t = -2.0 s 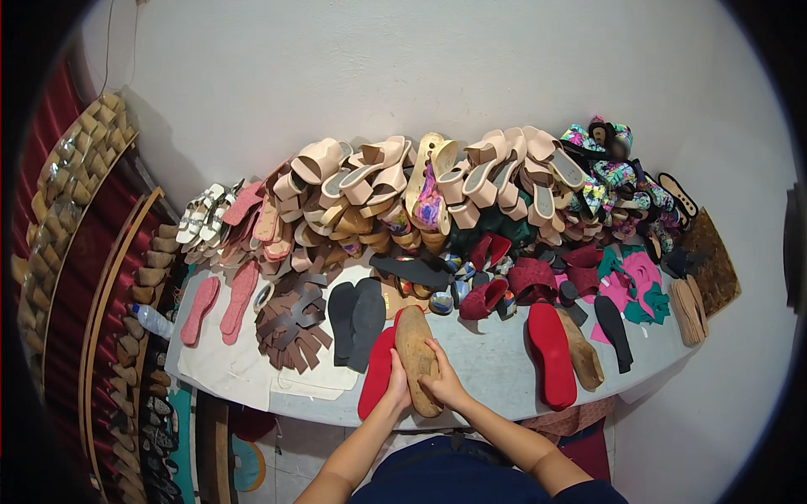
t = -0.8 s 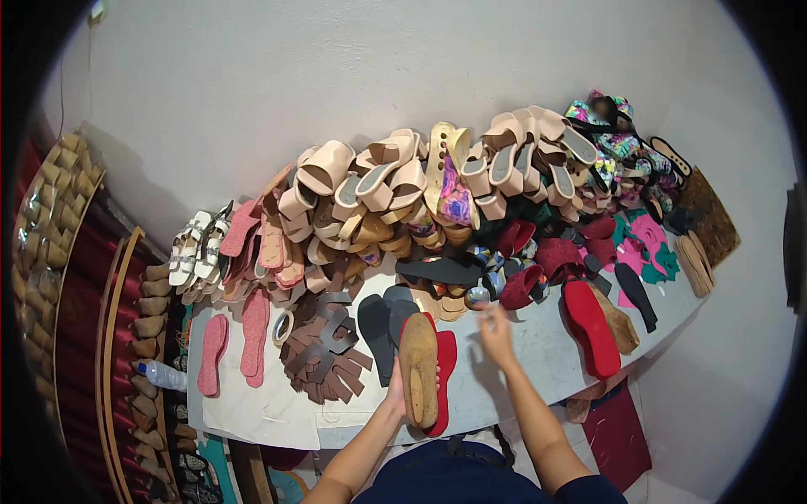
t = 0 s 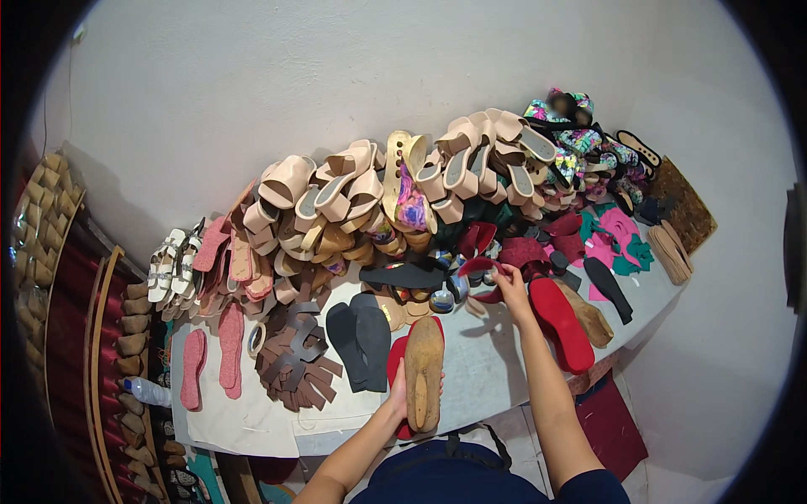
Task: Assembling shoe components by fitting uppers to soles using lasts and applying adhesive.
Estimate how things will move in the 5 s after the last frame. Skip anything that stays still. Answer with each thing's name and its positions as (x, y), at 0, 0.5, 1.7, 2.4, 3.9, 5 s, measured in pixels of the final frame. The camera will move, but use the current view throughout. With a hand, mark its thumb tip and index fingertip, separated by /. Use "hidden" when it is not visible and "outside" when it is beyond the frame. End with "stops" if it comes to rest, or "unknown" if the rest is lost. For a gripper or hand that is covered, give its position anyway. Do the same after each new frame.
wooden shoe last: (424, 372) (442, 375) (488, 380) (500, 390) (491, 398) (488, 394)
red insole: (439, 324) hidden hidden (476, 335) (460, 344) (454, 343)
maroon sandal upper: (479, 273) (441, 333) (481, 344) (493, 357) (483, 373) (475, 368)
left hand: (401, 357)/(440, 365) (418, 355)/(457, 360) (447, 370)/(497, 368) (473, 377)/(509, 375) (450, 367)/(475, 357) (448, 367)/(471, 356)
right hand: (492, 277)/(501, 265) (462, 349)/(443, 329) (496, 330)/(482, 315) (509, 346)/(494, 326) (503, 355)/(490, 331) (493, 338)/(488, 354)

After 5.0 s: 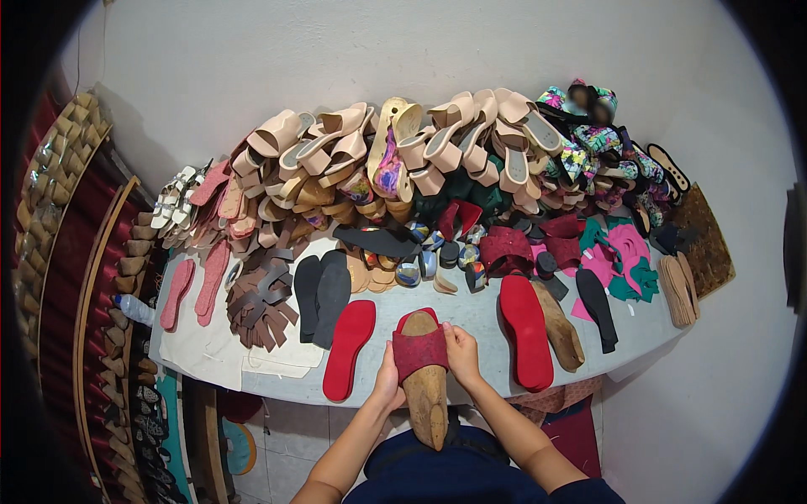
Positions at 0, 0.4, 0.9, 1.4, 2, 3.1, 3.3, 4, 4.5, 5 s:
left hand: (389, 341)/(418, 338) (392, 340)/(422, 338) (398, 342)/(422, 341) (386, 339)/(400, 346) (394, 354)/(401, 344) (399, 376)/(412, 380) (385, 352)/(406, 363) (384, 340)/(408, 341) (388, 359)/(395, 354) (407, 393)/(401, 376)
right hand: (446, 325)/(440, 341) (450, 327)/(438, 343) (435, 335)/(427, 345) (435, 338)/(426, 339) stops

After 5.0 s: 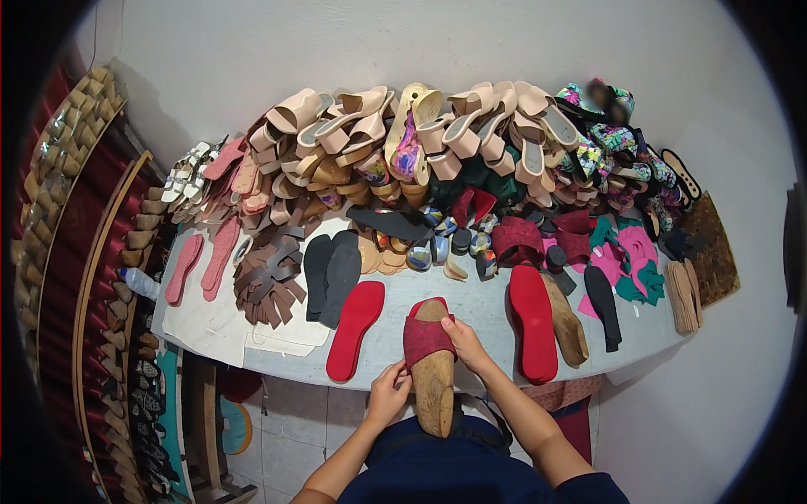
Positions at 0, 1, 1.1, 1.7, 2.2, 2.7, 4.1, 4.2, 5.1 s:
wooden shoe last: (431, 369) (435, 367) (435, 367) (431, 367) (434, 369) (424, 370) (349, 328) (347, 325) (413, 303)
red insole: (416, 306) (420, 304) (420, 304) (412, 305) (419, 305) (428, 304) (327, 271) (336, 261) (376, 310)
maroon sandal upper: (427, 338) (431, 335) (431, 336) (424, 337) (429, 337) (419, 336) (344, 296) (341, 289) (376, 281)
left hand: (410, 377)/(406, 359) (407, 351)/(421, 348) (409, 350)/(423, 347) (397, 308)/(430, 318) (416, 317)/(442, 323) (389, 345)/(410, 341) (312, 295)/(355, 296) (308, 287)/(350, 287) (348, 265)/(394, 273)
right hand: (445, 318)/(432, 322) (448, 317)/(435, 321) (448, 317)/(434, 320) (440, 318)/(427, 322) (443, 320)/(432, 325) (437, 328)/(436, 334) (348, 349)/(366, 307) (347, 348)/(363, 306) (391, 327)/(416, 305)

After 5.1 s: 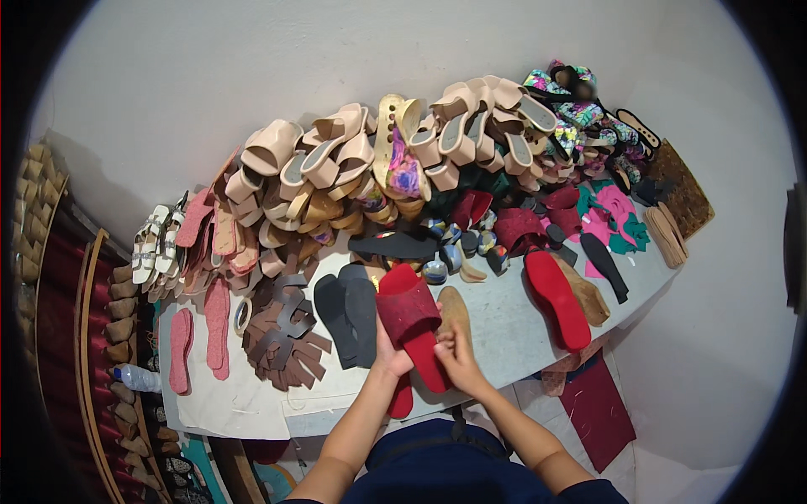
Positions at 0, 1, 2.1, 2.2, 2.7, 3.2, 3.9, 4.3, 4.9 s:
red insole: (417, 338) (486, 308) (493, 308) (491, 310) (481, 318) (483, 313) (483, 315) (490, 311) (497, 311)
maroon sandal upper: (409, 310) (478, 276) (485, 277) (483, 279) (470, 290) (473, 284) (472, 287) (479, 284) (487, 284)
left hand: (376, 303)/(423, 297) (469, 305)/(477, 298) (482, 307)/(477, 301) (481, 307)/(477, 302) (475, 312)/(471, 304) (476, 316)/(475, 315) (474, 316)/(475, 317) (481, 312)/(483, 315) (490, 313)/(489, 312)
right hand: (437, 349)/(451, 321) (498, 313)/(493, 311) (502, 311)/(492, 315) (500, 313)/(491, 316) (490, 322)/(480, 319) (493, 317)/(485, 327) (499, 307)/(492, 310) stops

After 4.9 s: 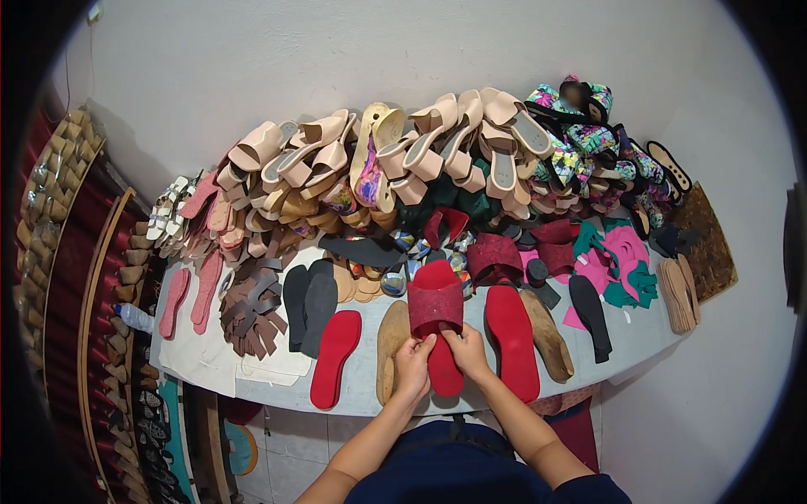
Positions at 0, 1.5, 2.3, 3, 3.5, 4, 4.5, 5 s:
red insole: (439, 336) (362, 324) (337, 334) (331, 321) (439, 313) (519, 301) (558, 297) (548, 289)
maroon sandal upper: (435, 306) (367, 293) (343, 303) (324, 300) (424, 290) (500, 273) (547, 267) (538, 261)
black outsole: (589, 314) (589, 314) (589, 314) (589, 314) (589, 314) (591, 311) (588, 310) (586, 283)
left hand: (429, 336)/(430, 336) (333, 329)/(351, 326) (340, 342)/(345, 333) (309, 327)/(342, 337) (422, 318)/(448, 322) (506, 300)/(533, 305) (549, 292)/(570, 302) (537, 288)/(551, 295)
right hand: (442, 331)/(441, 330) (365, 335)/(363, 339) (338, 350)/(346, 343) (337, 359)/(334, 343) (459, 325)/(454, 323) (571, 309)/(589, 294) (570, 320)/(586, 301) (571, 288)/(593, 273)

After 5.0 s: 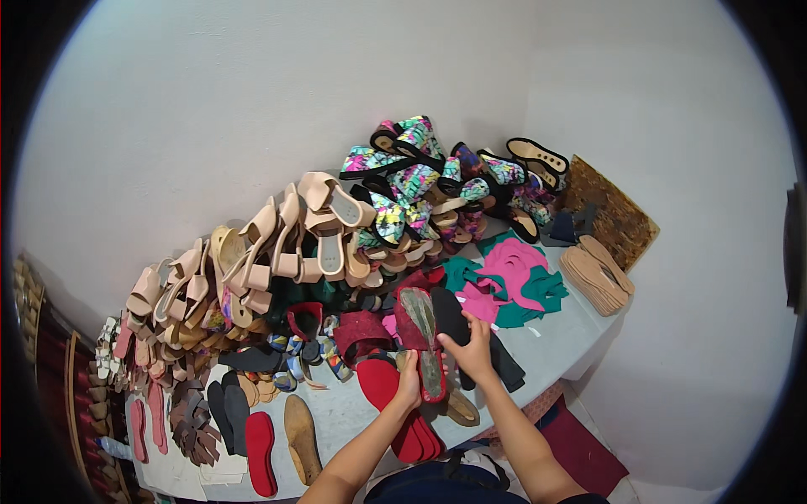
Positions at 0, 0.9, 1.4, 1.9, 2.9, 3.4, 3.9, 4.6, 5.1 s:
red insole: (425, 345) (407, 400) (407, 405) (401, 410) (398, 400) (395, 378) (401, 414) (387, 379) (400, 424)
maroon sandal upper: (405, 323) (365, 325) hidden hidden (378, 348) (385, 344) (385, 341) (379, 342) (377, 352)
black outsole: (454, 330) (387, 334) (380, 338) (378, 348) (395, 351) (405, 352) (405, 351) (397, 347) (395, 358)
left hand: (411, 349)/(432, 349) (368, 357)/(392, 345) (371, 359)/(392, 348) (399, 376)/(394, 361) (411, 385)/(403, 373) (417, 392)/(391, 371) (411, 385)/(401, 370) (404, 378)/(401, 375) (404, 389)/(404, 384)
right hand: (441, 339)/(467, 314) (372, 344)/(405, 310) (366, 346)/(398, 312) (391, 318)/(400, 300) (375, 286)/(389, 306) (388, 278)/(404, 301) (387, 270)/(399, 294) (383, 272)/(393, 291) (373, 286)/(387, 307)

